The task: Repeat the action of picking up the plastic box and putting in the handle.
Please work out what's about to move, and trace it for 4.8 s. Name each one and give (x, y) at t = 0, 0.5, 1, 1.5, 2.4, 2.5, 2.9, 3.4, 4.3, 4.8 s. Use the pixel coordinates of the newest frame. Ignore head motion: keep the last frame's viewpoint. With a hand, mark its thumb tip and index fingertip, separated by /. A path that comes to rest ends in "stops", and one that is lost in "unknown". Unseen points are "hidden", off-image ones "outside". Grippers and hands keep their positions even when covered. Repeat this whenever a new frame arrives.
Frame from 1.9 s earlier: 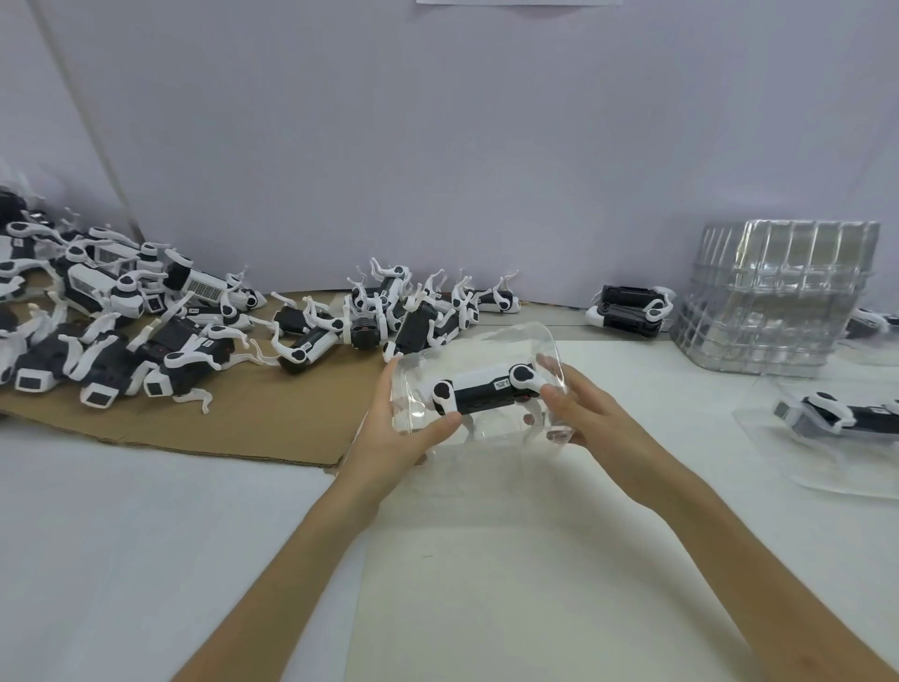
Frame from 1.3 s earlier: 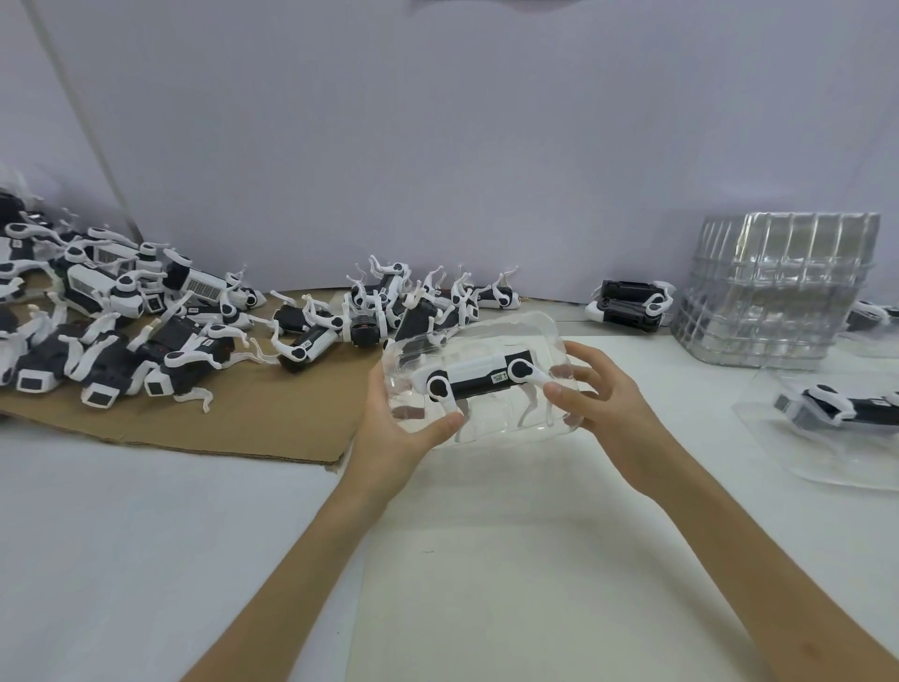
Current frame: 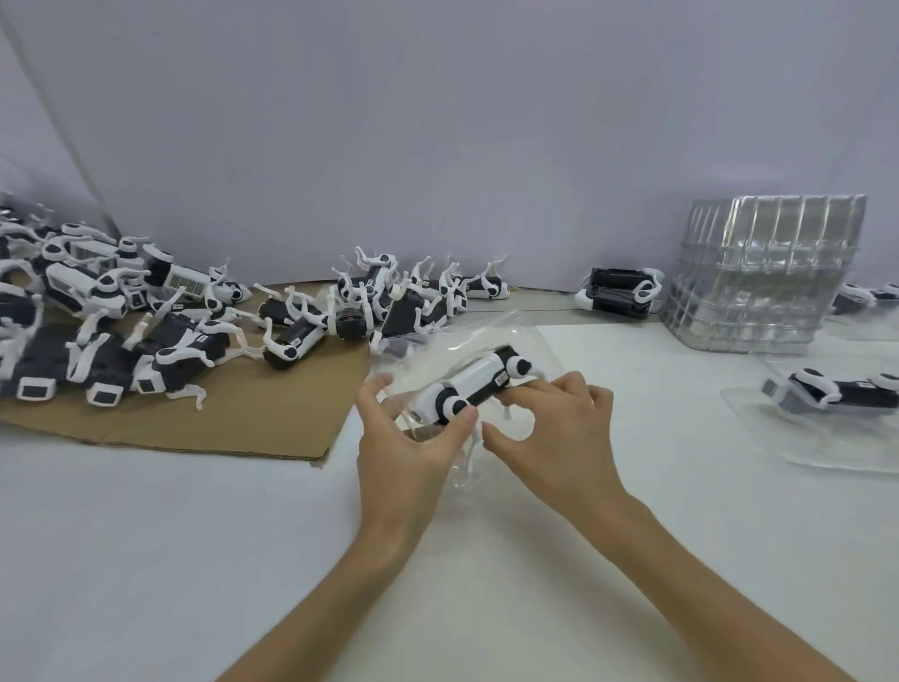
clear plastic tray with a robot dog toy: (468, 388) (477, 389) (478, 383) (499, 382) (472, 373) (454, 373) (471, 391) (464, 399) (481, 397) (567, 389)
left hand: (480, 414)/(405, 371) (486, 410)/(410, 367) (502, 422)/(413, 366) (516, 435)/(443, 376) (483, 408)/(399, 357) (463, 394)/(384, 353) (439, 394)/(421, 371) (424, 384)/(381, 371) (406, 391)/(403, 365) (452, 438)/(462, 397)
right hand: (474, 419)/(489, 405) (480, 414)/(500, 407) (483, 405)/(491, 394) (495, 408)/(504, 397) (492, 398)/(495, 390) (524, 378)/(517, 369) (537, 363)/(519, 356) (524, 378)/(523, 372) (537, 380)/(522, 367) (490, 423)/(468, 412)

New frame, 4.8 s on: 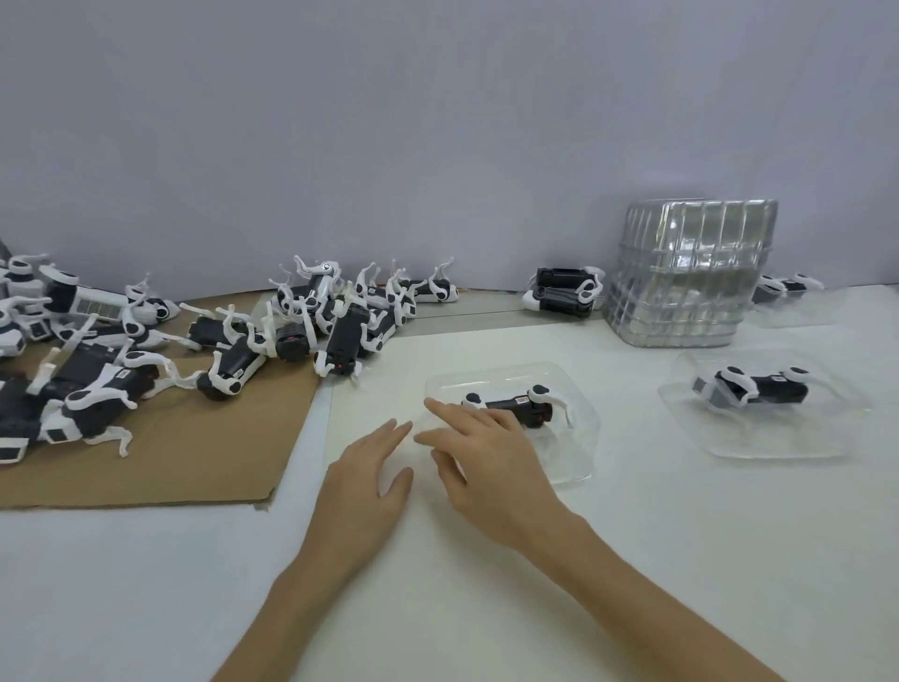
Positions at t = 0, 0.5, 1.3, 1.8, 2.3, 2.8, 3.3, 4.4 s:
clear plastic tray with a robot dog toy: (514, 415) (647, 386) (692, 388) stops
stack of clear plastic trays: (698, 236) (698, 236) (698, 236) (699, 221) (567, 246) (504, 329) (511, 293) (426, 380)
left hand: (405, 465)/(412, 421) (405, 470)/(420, 452) (411, 480)/(427, 466) (412, 497)/(426, 485) (414, 478)/(424, 473) (414, 479)/(425, 472) (405, 485)/(420, 485) (409, 418)/(425, 409)
right hand: (441, 450)/(419, 440) (588, 399)/(555, 379) (655, 272)/(657, 190) (652, 267)/(662, 186) (525, 288)/(498, 230) (505, 340)/(498, 303) (522, 288)/(520, 284) (426, 423)/(456, 385)

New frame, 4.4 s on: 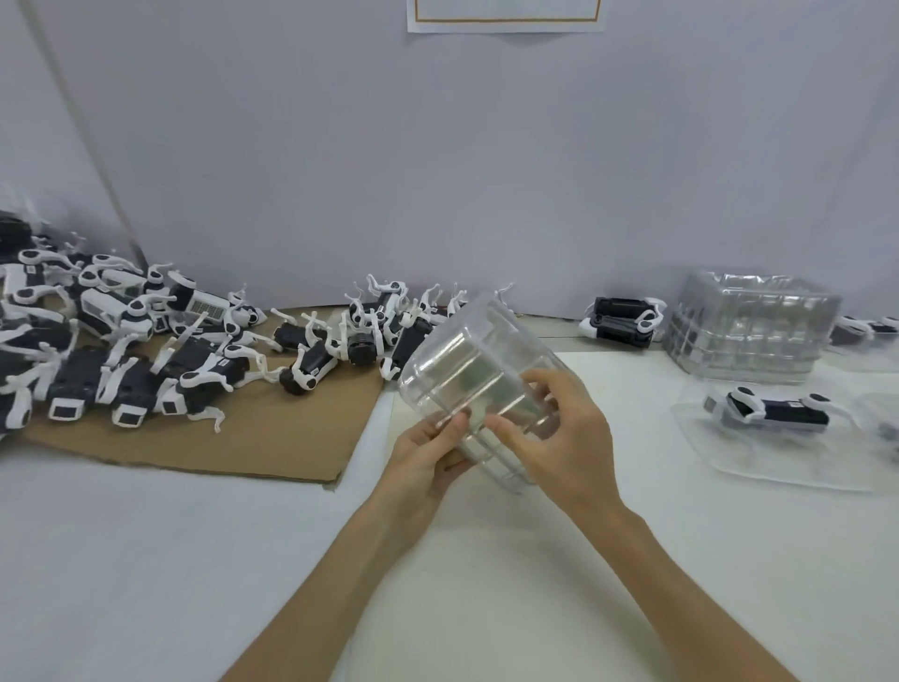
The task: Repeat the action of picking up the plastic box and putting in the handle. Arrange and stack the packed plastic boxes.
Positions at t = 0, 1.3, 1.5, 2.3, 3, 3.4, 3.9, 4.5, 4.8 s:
stack of clear plastic trays: (485, 387) (472, 385) (477, 385) (611, 375) stops
pile of black and white robot dog toys: (124, 337) (124, 337) (124, 337) (102, 327) (266, 332) (290, 349) (313, 365) (343, 351) (340, 356)
left hand: (472, 411)/(486, 406) (470, 417)/(469, 412) (476, 417)/(479, 413) (147, 307)/(66, 287) (310, 327)/(316, 324) unknown
right hand: (486, 418)/(516, 385) (506, 415)/(521, 417) (522, 399)/(526, 396) (500, 345)/(492, 312) (417, 375)/(410, 366) unknown

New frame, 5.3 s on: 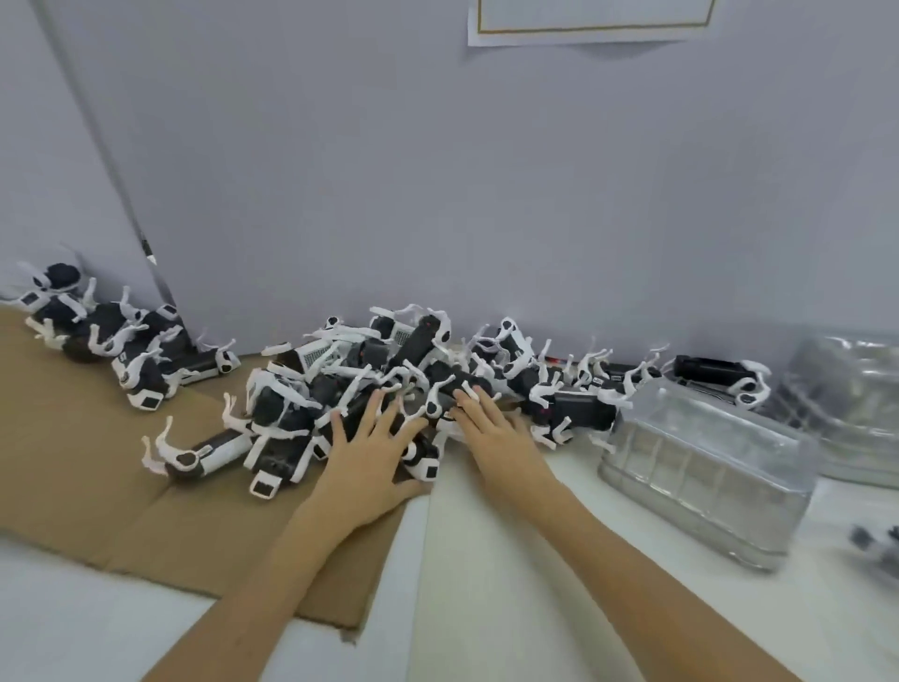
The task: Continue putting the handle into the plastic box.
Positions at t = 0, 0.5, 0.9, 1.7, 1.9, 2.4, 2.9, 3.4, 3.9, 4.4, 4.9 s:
stack of clear plastic trays: (709, 471) (695, 464) (711, 472) (612, 514) (527, 519) (527, 557) (549, 547) (613, 540) (562, 515) (557, 522) (550, 516)
stack of clear plastic trays: hidden hidden hidden hidden outside (794, 426) (795, 535) stops
pile of black and white robot dog toys: (358, 394) (323, 410) stops
left hand: (433, 483)/(426, 418) (413, 489)/(426, 471) (541, 577)/(546, 572) (578, 609)/(585, 595) (481, 559)/(493, 576) (446, 553)/(502, 559) (504, 579)/(538, 557) (575, 636)/(584, 628) (572, 603)/(588, 590) (581, 616)/(592, 622) (578, 613)/(567, 632)
right hand: (484, 448)/(457, 404) (666, 457)/(674, 422) (724, 497)/(745, 500) (715, 577)/(733, 549) outside (739, 432)/(765, 418) (567, 665)/(587, 618) (664, 637)/(668, 586) (610, 617)/(629, 583) (601, 634)/(632, 631) (600, 639)/(627, 625)

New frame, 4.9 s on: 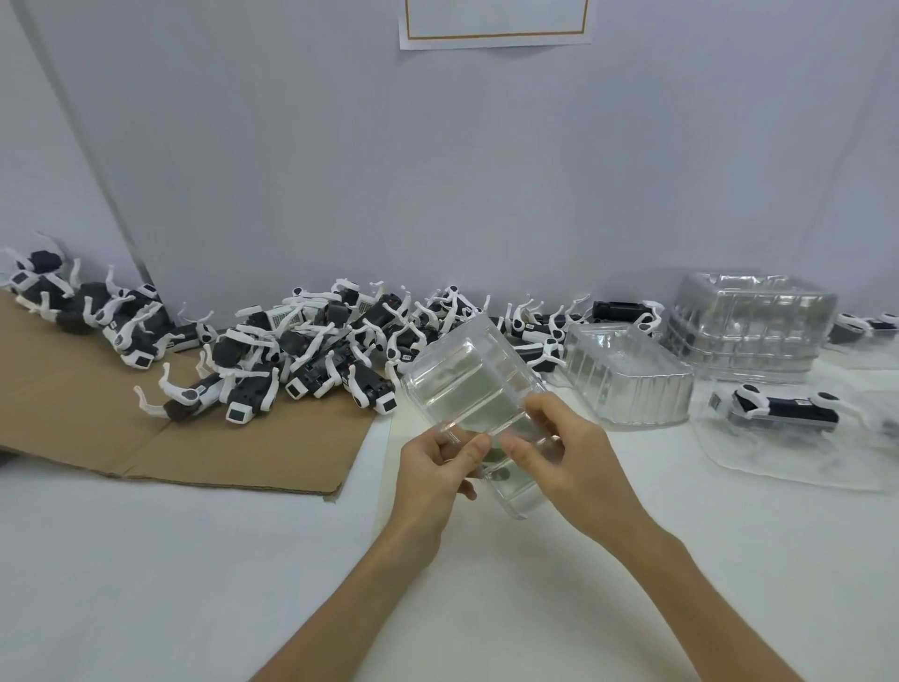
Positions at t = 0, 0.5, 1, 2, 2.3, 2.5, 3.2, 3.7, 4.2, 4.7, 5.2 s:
stack of clear plastic trays: (482, 408) (500, 408) (478, 403) (489, 403) (497, 404) (506, 403) (591, 365) (679, 231) (631, 337) (619, 342) (619, 342)
single clear plastic tray: hidden hidden hidden hidden hidden hidden (450, 377) (471, 402) (486, 403) (496, 391) (471, 470)
left hand: (487, 437)/(480, 450) (496, 436)/(514, 430) (474, 432)/(478, 431) (498, 438)/(520, 437) (507, 450)/(513, 448) (515, 446)/(508, 455) (404, 399)/(417, 407) (418, 399)/(434, 397) (451, 419)/(466, 419) (448, 438)/(450, 415) (391, 399)/(408, 396)
right hand: (497, 441)/(512, 427) (510, 433)/(522, 410) (519, 425)/(522, 434) (511, 437)/(525, 423) (500, 444)/(526, 435) (507, 433)/(524, 431) (602, 368)/(604, 374) (633, 273)/(684, 260) (604, 331)/(625, 311) (520, 429)/(505, 386) (548, 388)/(546, 363)

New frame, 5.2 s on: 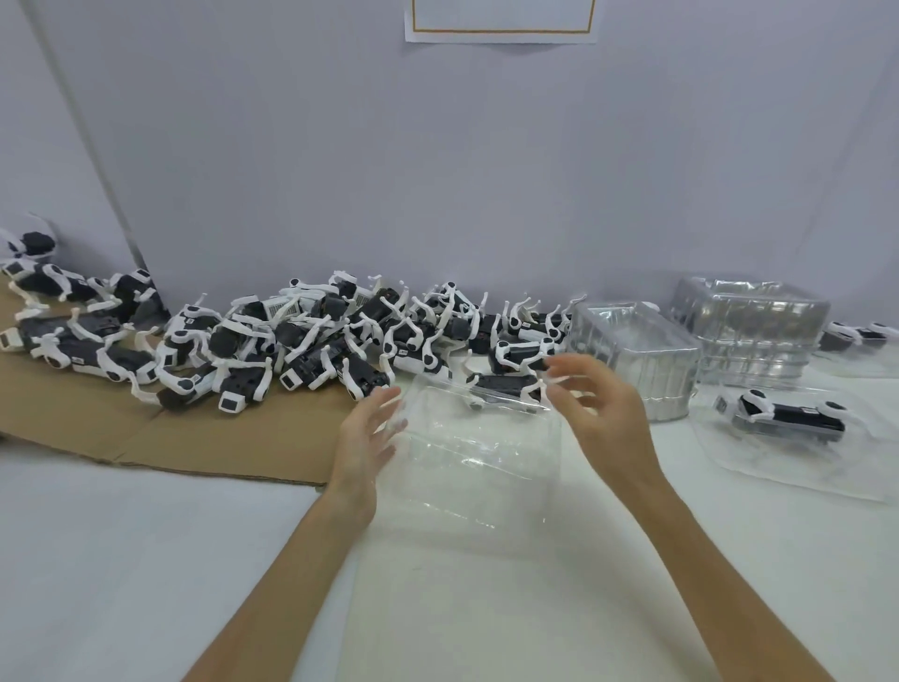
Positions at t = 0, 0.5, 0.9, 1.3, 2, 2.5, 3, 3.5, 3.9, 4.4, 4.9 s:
single clear plastic tray: (478, 453) (473, 433) (528, 514) (528, 514) (528, 514) (528, 514) (528, 514) (528, 514) (528, 514) (505, 479) (485, 458)
black and white robot dog toy: (506, 388) (506, 388) (483, 386) (477, 329) (450, 371) (505, 353) (606, 367) (545, 394) (524, 431) (509, 445) (489, 427)
left hand: (388, 392)/(405, 390) (419, 394)/(408, 375) (434, 444)/(444, 437) (434, 402)/(432, 363) (439, 382)/(441, 380) (492, 423)/(466, 396) (498, 474)/(514, 473) (467, 467)/(459, 384) (450, 450)/(474, 402) (468, 436)/(487, 423) (450, 405)/(415, 378)
right hand: (544, 385)/(543, 360) (500, 372)/(501, 377) (505, 362)/(516, 381) (570, 273)/(552, 317) (501, 399)/(508, 325) (523, 361)/(502, 366) (595, 374)/(596, 346) (544, 414)/(547, 372) (534, 446)/(515, 410) (524, 424)/(531, 390) (532, 401)/(547, 383)

